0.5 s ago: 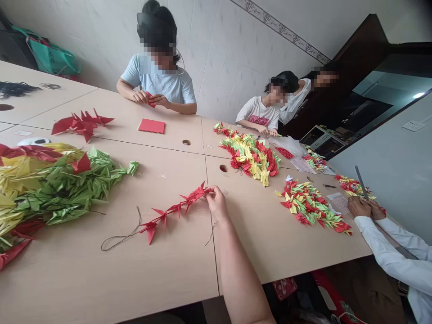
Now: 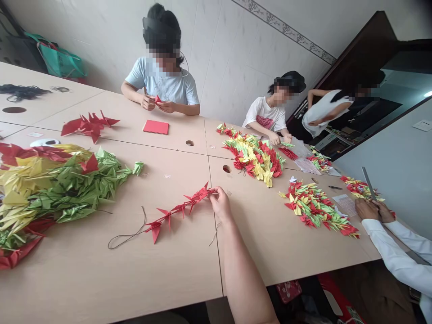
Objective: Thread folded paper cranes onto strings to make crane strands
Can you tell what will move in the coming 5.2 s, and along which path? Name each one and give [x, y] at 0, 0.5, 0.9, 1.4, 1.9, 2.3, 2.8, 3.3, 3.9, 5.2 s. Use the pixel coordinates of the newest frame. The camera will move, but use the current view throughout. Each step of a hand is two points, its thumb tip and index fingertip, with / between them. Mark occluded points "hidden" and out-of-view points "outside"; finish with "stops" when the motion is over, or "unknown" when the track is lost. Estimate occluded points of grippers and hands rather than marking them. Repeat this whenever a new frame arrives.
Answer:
strand of red paper cranes: hidden [188, 202] [171, 213] [150, 216] [151, 214] [152, 211] [156, 211] [156, 214] [158, 216] [166, 211]

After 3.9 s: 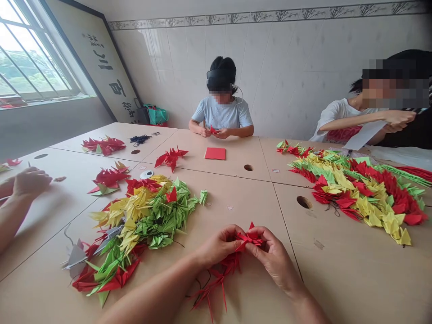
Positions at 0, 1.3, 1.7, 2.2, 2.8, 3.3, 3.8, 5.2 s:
strand of red paper cranes: [229, 261] [238, 257] [235, 247] [232, 249] [234, 252] [238, 245] [237, 248] [246, 240]
left hand: [246, 242]/[246, 241] [244, 253]/[245, 234] [241, 241]/[240, 231] [242, 239]/[240, 229] [241, 242]/[242, 225] [239, 238]/[242, 226] [236, 225]/[248, 225] [243, 256]/[251, 225]
right hand: [247, 242]/[249, 237] [262, 231]/[267, 221] [261, 233]/[268, 213] [253, 240]/[247, 238] [251, 249]/[241, 236] [256, 239]/[254, 238] [246, 252]/[238, 239] [248, 245]/[243, 245]

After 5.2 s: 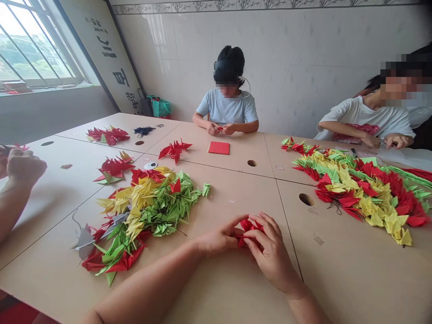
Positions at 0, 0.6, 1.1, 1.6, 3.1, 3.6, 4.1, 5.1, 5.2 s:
strand of red paper cranes: [247, 232] [252, 238] [244, 246] [239, 251] [235, 257] [233, 258] [235, 257] [236, 262] [236, 262]
left hand: [244, 247]/[253, 218] [238, 218]/[242, 211] [244, 225]/[245, 218] [247, 234]/[248, 225] [246, 231]/[247, 225] [246, 234]/[252, 232] [240, 230]/[245, 221] [250, 241]/[247, 227] [250, 240]/[247, 226]
right hand: [249, 237]/[244, 237] [273, 222]/[273, 216] [257, 229]/[252, 220] [250, 233]/[243, 226] [252, 232]/[247, 219] [254, 230]/[247, 223] [261, 225]/[257, 227] [251, 235]/[245, 234] [252, 235]/[247, 236]

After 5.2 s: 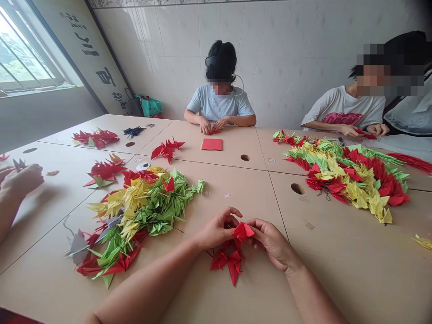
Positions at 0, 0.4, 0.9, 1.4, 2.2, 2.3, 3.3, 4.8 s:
strand of red paper cranes: [232, 254] [234, 247] [234, 250] [240, 244] [237, 247] [237, 246] [239, 241] [241, 282]
left hand: [244, 231]/[242, 219] [239, 225]/[240, 214] [248, 241]/[246, 220] [241, 237]/[244, 212] [241, 229]/[243, 210] [242, 229]/[244, 210] [243, 226]/[243, 224] [247, 269]/[243, 251]
right hand: [246, 226]/[242, 228] [257, 216]/[251, 216] [244, 227]/[239, 218] [257, 215]/[258, 212] [243, 228]/[242, 232] [246, 224]/[244, 229] [253, 223]/[251, 225] [257, 255]/[249, 250]

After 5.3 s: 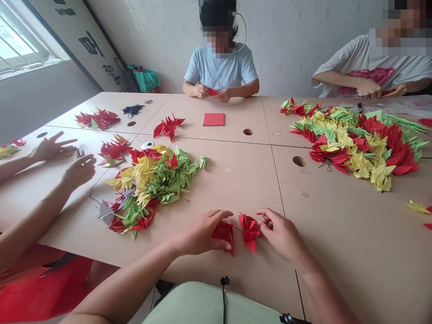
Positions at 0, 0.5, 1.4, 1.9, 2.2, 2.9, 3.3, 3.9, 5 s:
strand of red paper cranes: [238, 233] [240, 226] [245, 204] [243, 204] [237, 202] [230, 195] [230, 196] [219, 190] [246, 202]
left hand: [233, 251]/[235, 217] [215, 214]/[221, 211] [238, 207]/[241, 209] [233, 205]/[240, 206] [233, 209]/[241, 194] [215, 195]/[222, 189] [210, 197]/[215, 182] [202, 192]/[209, 175] [178, 168]/[178, 153]
right hand: [262, 222]/[254, 215] [264, 218]/[250, 214] [267, 222]/[265, 217] [269, 219]/[268, 213] [256, 211]/[254, 206] [251, 202]/[245, 202] [242, 204]/[239, 205] [232, 205]/[228, 199] [261, 215]/[258, 198]

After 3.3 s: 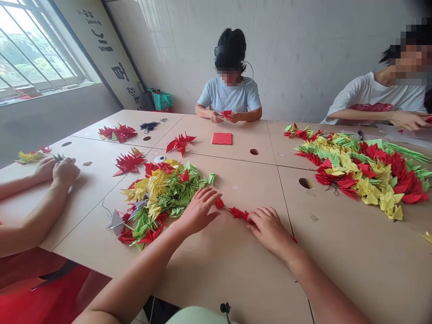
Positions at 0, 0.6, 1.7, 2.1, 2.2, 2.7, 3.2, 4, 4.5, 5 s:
strand of red paper cranes: [238, 213] [227, 207] [255, 221] [257, 220] [257, 220] [257, 220] [258, 218] [257, 216] [259, 214] [265, 215]
single red paper crane: [184, 176] [184, 176] [185, 176] [195, 182] [201, 194] [209, 195] [216, 197] [232, 185] [234, 201] [237, 205]
threading needle: hidden hidden hidden hidden hidden hidden [300, 275] [297, 266] [280, 185] [268, 193]
left hand: [219, 214]/[224, 198] [210, 207]/[218, 190] [189, 182]/[191, 168] [197, 183]/[199, 173] [203, 199]/[209, 192] [215, 208]/[213, 212] [226, 190]/[223, 195] [244, 173]/[240, 177] [250, 185]/[246, 191] [253, 188]/[249, 195]
right hand: [250, 222]/[247, 223] [240, 223]/[236, 216] [271, 236]/[267, 218] [299, 262]/[298, 241] [301, 267]/[301, 245] [305, 275]/[294, 267] [311, 272]/[308, 279] [314, 279]/[298, 273] [277, 190]/[269, 189] [275, 196]/[270, 193]

